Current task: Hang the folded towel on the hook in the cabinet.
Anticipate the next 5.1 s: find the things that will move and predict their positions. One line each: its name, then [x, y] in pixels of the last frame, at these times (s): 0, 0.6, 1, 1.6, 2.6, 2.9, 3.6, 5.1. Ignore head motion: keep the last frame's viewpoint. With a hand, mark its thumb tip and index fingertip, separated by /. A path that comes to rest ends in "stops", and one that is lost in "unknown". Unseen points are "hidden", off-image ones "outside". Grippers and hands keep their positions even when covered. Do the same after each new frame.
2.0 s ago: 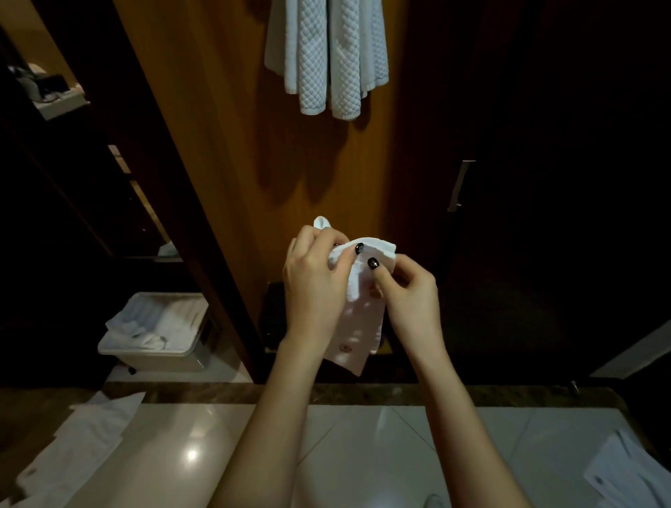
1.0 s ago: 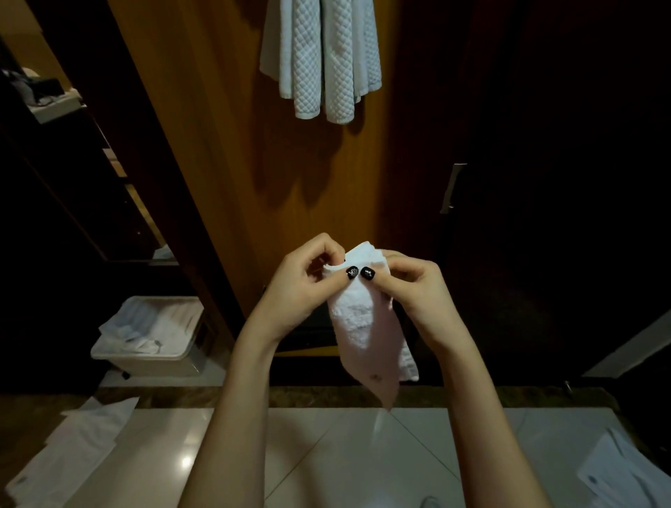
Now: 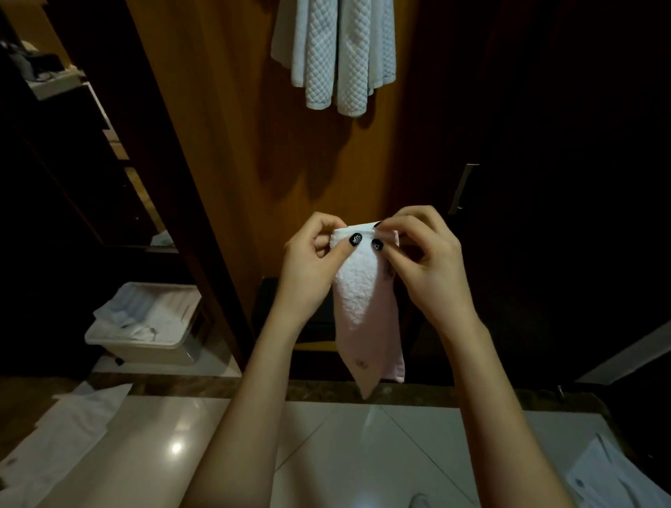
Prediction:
white towel with pink flower: [368, 304] [354, 292] [377, 296] [366, 303] [356, 301] [373, 273] [343, 178] [359, 211]
left hand: [357, 236]/[350, 232] [357, 229]/[341, 231] [359, 235]/[370, 223] [367, 243]/[364, 248] [358, 224]/[345, 211] [359, 237]/[371, 217] [313, 135]/[310, 113] [300, 159]/[297, 145]
right hand: [381, 241]/[378, 230] [382, 231]/[383, 232] [392, 227]/[386, 212] [380, 243]/[381, 242] [371, 224]/[377, 223] [377, 196]/[387, 198] [384, 271]/[392, 245] [433, 242]/[429, 241]

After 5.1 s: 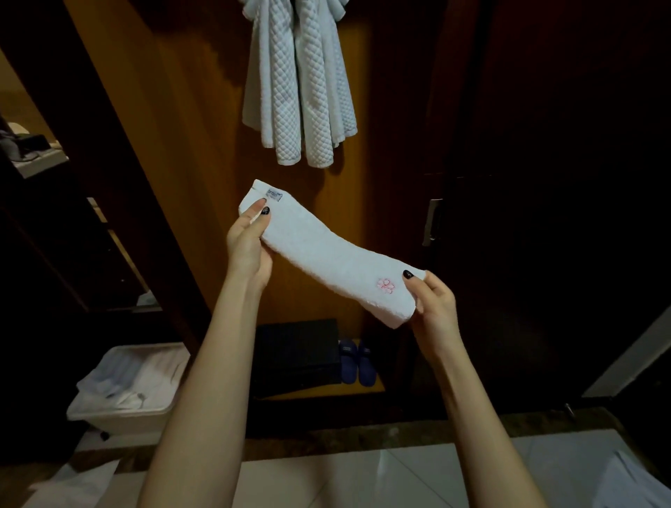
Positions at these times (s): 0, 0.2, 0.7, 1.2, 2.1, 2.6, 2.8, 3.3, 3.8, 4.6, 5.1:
white towel with pink flower: [329, 257] [337, 260] [329, 269] [337, 265] [337, 269] [327, 252] [328, 227] [319, 102] outside outside outside
left hand: [270, 215]/[268, 203] [277, 229]/[271, 218] [273, 236]/[264, 220] [275, 236]/[265, 220] [300, 214]/[294, 197] [275, 225]/[264, 201] [268, 206]/[257, 183] [243, 100]/[238, 76] outside outside outside
right hand: [401, 279]/[397, 278] [417, 271]/[420, 295] [412, 288]/[411, 303] [418, 279]/[423, 299] [390, 328]/[369, 321] [408, 275]/[416, 266] [412, 239]/[408, 235] [409, 96]/[390, 85] outside outside outside

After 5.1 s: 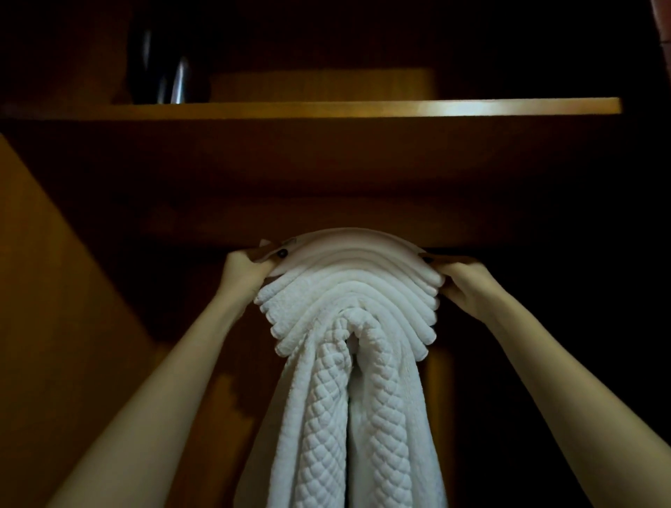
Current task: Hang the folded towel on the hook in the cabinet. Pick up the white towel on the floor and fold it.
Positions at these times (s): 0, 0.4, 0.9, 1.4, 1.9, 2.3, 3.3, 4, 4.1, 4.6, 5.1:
white towel with pink flower: [351, 238] [359, 236] [358, 233] [361, 244] [357, 242] [358, 237] [356, 240] [360, 239] [365, 238] [352, 255] hidden
left hand: [281, 253]/[281, 252] [341, 242]/[349, 229] [344, 232]/[346, 218] [348, 230]/[346, 231] [347, 240]/[335, 238] [341, 238]/[326, 242] [339, 241]/[331, 239] [292, 255]/[286, 261] [299, 254]/[301, 243] outside unknown
right hand: [427, 269]/[419, 259] [382, 241]/[382, 247] [378, 231]/[368, 217] [378, 239]/[390, 262] [371, 243]/[377, 251] [370, 237]/[373, 238] [374, 239]/[377, 243] [420, 268]/[427, 277] [426, 281]/[431, 266] outside unknown

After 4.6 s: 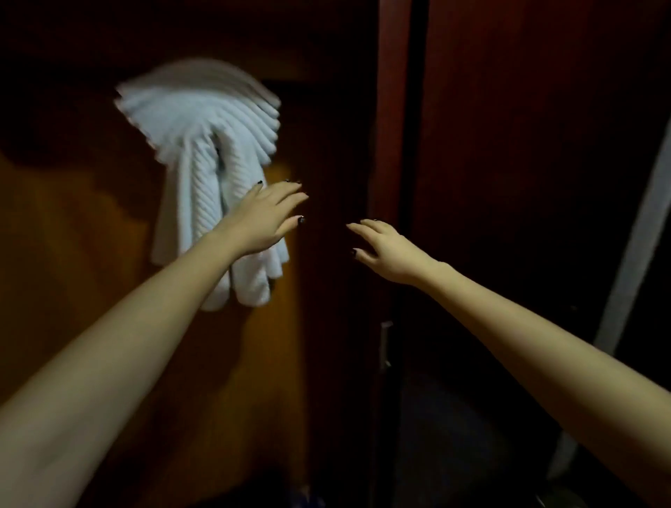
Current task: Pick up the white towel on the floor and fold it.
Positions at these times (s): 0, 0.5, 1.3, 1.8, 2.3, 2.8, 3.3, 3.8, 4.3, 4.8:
left hand: [299, 216]/[302, 192] [554, 457]/[566, 429] outside outside outside outside outside outside outside outside
right hand: [355, 250]/[350, 221] [630, 507]/[622, 469] outside outside outside outside outside outside outside outside

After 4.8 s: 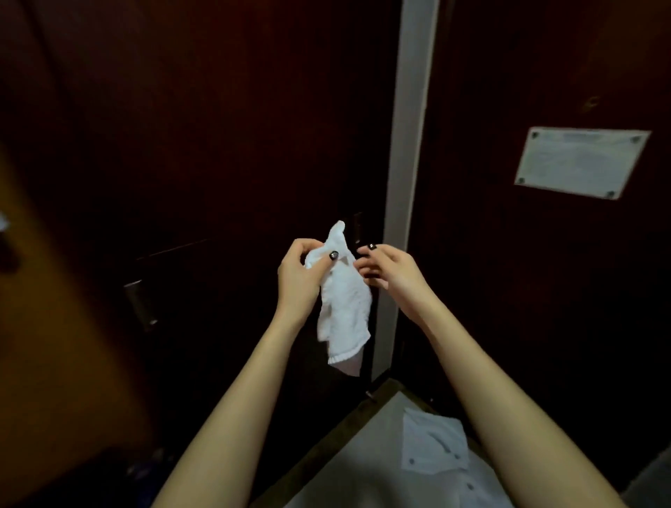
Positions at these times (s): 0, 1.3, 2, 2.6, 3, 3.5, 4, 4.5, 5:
white towel with dark flower and tag: [344, 301] outside outside outside outside outside outside outside outside
left hand: [331, 254]/[327, 249] outside outside outside outside outside outside outside outside
right hand: [369, 248]/[358, 254] outside outside outside outside outside outside outside outside

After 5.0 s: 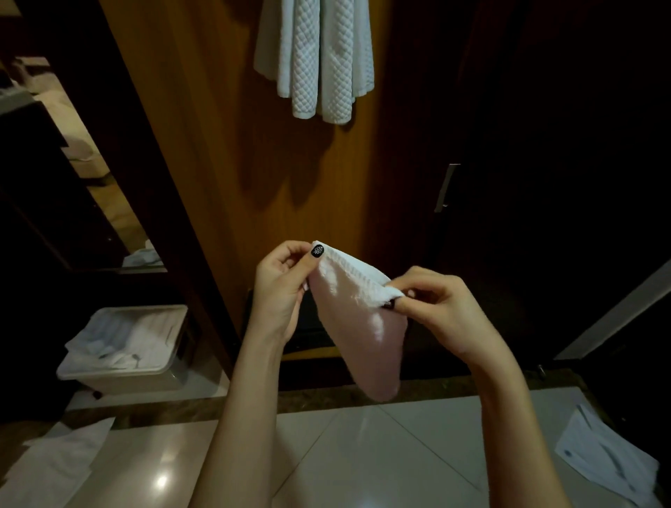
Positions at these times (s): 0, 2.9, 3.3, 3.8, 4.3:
white towel with dark flower and tag: [363, 319] [375, 331] [369, 334] [376, 320] [387, 316]
left hand: [320, 250]/[320, 250] [349, 245]/[361, 232] [363, 257]/[366, 238] [376, 265]/[371, 246] [396, 258]/[382, 185]
right hand: [382, 299]/[376, 293] [377, 264]/[379, 272] [388, 257]/[391, 249] [398, 261]/[397, 250] [415, 212]/[421, 214]

